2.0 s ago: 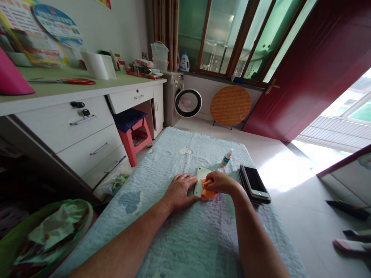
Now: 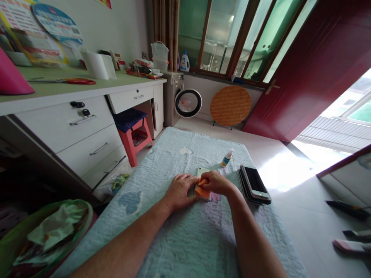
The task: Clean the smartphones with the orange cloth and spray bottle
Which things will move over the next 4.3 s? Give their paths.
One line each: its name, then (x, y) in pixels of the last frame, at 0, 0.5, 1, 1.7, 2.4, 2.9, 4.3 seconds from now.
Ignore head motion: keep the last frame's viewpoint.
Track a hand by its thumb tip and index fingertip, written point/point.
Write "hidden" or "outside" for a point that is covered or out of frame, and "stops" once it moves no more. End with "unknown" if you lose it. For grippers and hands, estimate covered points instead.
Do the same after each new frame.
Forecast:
orange cloth: (202, 190) (208, 177) (209, 173) (210, 200) (199, 167) (198, 181) (198, 190)
left hand: (202, 198)/(201, 180) (200, 199)/(200, 181) (199, 200)/(200, 181) (200, 200)/(200, 181) (200, 200)/(199, 177) (201, 200)/(197, 171) (200, 197)/(196, 172)
right hand: (204, 187)/(201, 187) (210, 174)/(208, 175) (212, 172)/(210, 172) (212, 197)/(210, 198) (202, 169)/(199, 168) (201, 178)/(196, 182) (198, 183)/(193, 186)

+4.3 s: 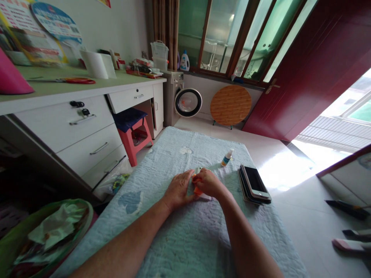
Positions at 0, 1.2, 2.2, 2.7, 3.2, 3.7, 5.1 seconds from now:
orange cloth: (198, 189) (197, 176) (197, 174) (197, 172) (196, 177) (197, 190) (200, 184)
right hand: (198, 182)/(193, 186) (198, 173)/(195, 175) (199, 172)/(194, 170) (200, 170)/(196, 169) (197, 176)/(195, 175) (197, 183)/(193, 185) (202, 180)/(196, 179)

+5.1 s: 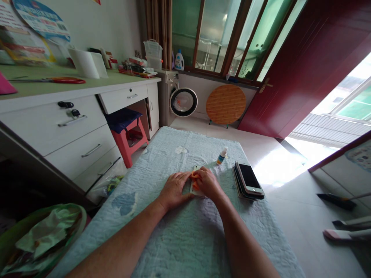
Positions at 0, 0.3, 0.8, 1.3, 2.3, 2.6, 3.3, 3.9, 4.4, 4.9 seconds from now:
orange cloth: (196, 183) (195, 192) (201, 185) (199, 180) (201, 186) (202, 178) (205, 180) (207, 196) (206, 182) (205, 173)
right hand: (198, 178)/(192, 178) (198, 190)/(190, 189) (204, 181)/(199, 180) (203, 177)/(198, 176) (203, 182)/(197, 181) (204, 175)/(200, 173) (209, 178)/(206, 176) (209, 192)/(205, 190) (210, 177)/(206, 176) (209, 171)/(205, 171)

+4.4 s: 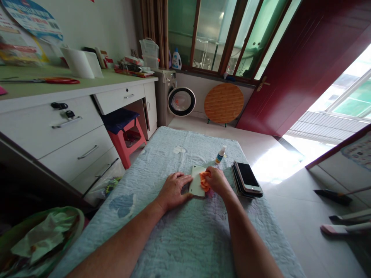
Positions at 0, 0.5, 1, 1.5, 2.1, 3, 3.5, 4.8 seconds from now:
orange cloth: (205, 181) (203, 172) (195, 183) (204, 199) (212, 184) (213, 178) (221, 182) (221, 182)
white smartphone: (198, 181) (197, 181) (197, 181) (197, 180) (198, 182) (198, 182) (197, 181) (189, 167)
left hand: (195, 197)/(194, 178) (192, 196)/(194, 179) (195, 197)/(195, 178) (195, 196)/(194, 179) (194, 196)/(194, 178) (193, 196)/(194, 178) (197, 196)/(194, 180) (192, 188)/(198, 173)
right hand: (208, 177)/(205, 175) (208, 170)/(204, 170) (198, 180)/(194, 184) (206, 194)/(200, 198) (218, 176)/(213, 179) (215, 178)/(215, 177) (204, 179)/(202, 175) (188, 176)/(191, 168)

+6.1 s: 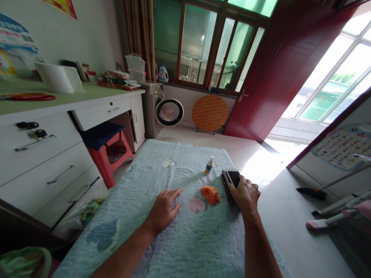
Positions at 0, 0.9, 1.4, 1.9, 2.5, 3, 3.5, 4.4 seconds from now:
white smartphone: (235, 183) (235, 184) (236, 183) (237, 184) (236, 183) (236, 184) (235, 182) (227, 187)
left hand: (179, 203)/(184, 190) (179, 204)/(184, 191) (180, 203)/(183, 190) (206, 218)/(207, 198) unknown
right hand: (230, 182)/(240, 177) (231, 184)/(240, 177) (235, 179)/(242, 177) (244, 181)/(240, 189) (240, 181)/(236, 190) (238, 182)/(237, 190) unknown

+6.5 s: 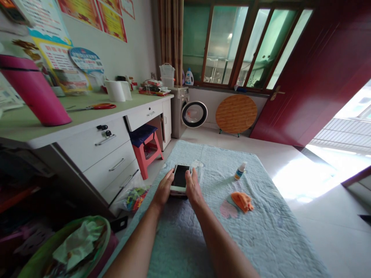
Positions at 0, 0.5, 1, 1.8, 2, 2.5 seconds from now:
left hand: (173, 173)/(174, 168) (172, 172)/(177, 168) (172, 171)/(177, 167) (177, 172)/(176, 167) (176, 174)/(175, 168) (181, 182)/(177, 169)
right hand: (188, 172)/(191, 168) (190, 174)/(192, 168) (188, 172)/(191, 167) (192, 171)/(192, 166) (204, 175)/(203, 169) (240, 196)/(237, 196)

